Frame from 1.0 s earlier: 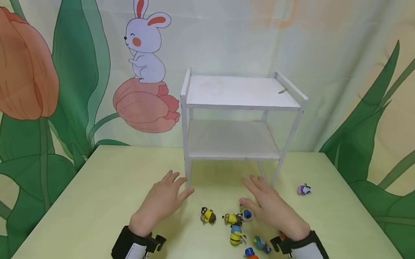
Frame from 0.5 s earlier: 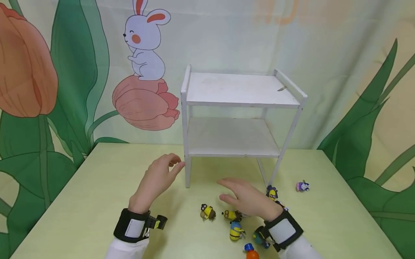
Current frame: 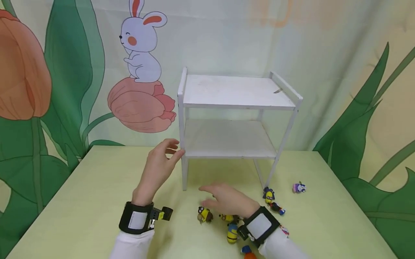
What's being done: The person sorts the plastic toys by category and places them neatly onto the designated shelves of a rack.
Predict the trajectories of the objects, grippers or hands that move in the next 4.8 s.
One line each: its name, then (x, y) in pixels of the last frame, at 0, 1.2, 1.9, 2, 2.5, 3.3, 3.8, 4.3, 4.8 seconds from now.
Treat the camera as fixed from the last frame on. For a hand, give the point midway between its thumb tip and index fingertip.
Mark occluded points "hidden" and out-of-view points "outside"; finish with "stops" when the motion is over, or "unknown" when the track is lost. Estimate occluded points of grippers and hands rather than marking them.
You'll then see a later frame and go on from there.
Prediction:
short caveman minion toy: (205, 214) (203, 215) (204, 209) (205, 206) (213, 183) (202, 140) (195, 135) stops
right hand: (196, 188) (196, 205) (196, 197) (196, 197) (205, 175) (196, 136) (190, 131) (187, 132) (187, 133)

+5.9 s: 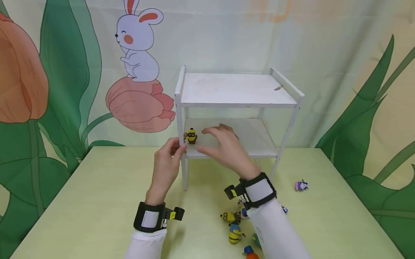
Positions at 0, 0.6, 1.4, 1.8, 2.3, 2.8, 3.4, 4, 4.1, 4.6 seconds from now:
tall caveman minion toy: (230, 217) (230, 217) (230, 217) (230, 217) (229, 216) (229, 206) (228, 196) (227, 188) (227, 187) (228, 167)
right hand: (196, 139) (224, 160) (230, 181) (221, 197) (221, 208) (220, 199) (218, 189) (218, 183) (217, 181) (219, 164)

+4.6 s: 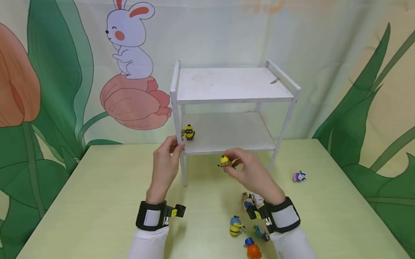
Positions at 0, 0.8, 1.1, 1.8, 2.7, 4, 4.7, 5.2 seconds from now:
tall caveman minion toy: (226, 163) (211, 134) (208, 131) stops
right hand: (217, 160) (204, 131) (201, 128) (198, 128) (199, 128) (226, 154) (237, 171) (237, 180)

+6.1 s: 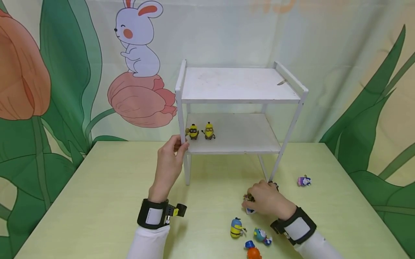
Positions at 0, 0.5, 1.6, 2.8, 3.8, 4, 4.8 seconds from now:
crowned king minion toy: (249, 203) (248, 201) (247, 170) (230, 132) stops
right hand: (237, 195) (236, 197) (234, 164) (220, 130) (218, 128) stops

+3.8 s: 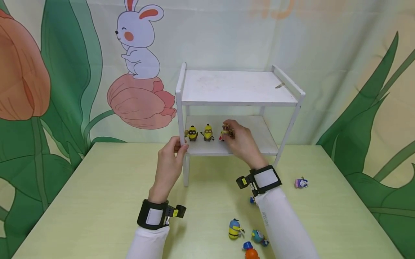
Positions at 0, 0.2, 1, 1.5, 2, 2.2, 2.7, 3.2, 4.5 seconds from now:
right hand: (217, 130) (217, 129) (219, 128) (232, 135) (248, 154) (252, 163) (255, 179) (258, 185) (261, 185)

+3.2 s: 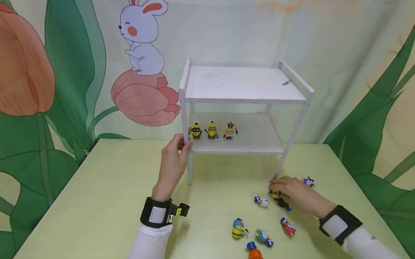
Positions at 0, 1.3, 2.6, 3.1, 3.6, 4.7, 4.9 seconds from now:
minion toy in dark blue cape: (275, 192) (278, 193) (268, 161) (262, 131) (258, 130) (256, 128) (254, 128)
right hand: (262, 185) (266, 184) (255, 159) (250, 132) (248, 129) (244, 124) (242, 123)

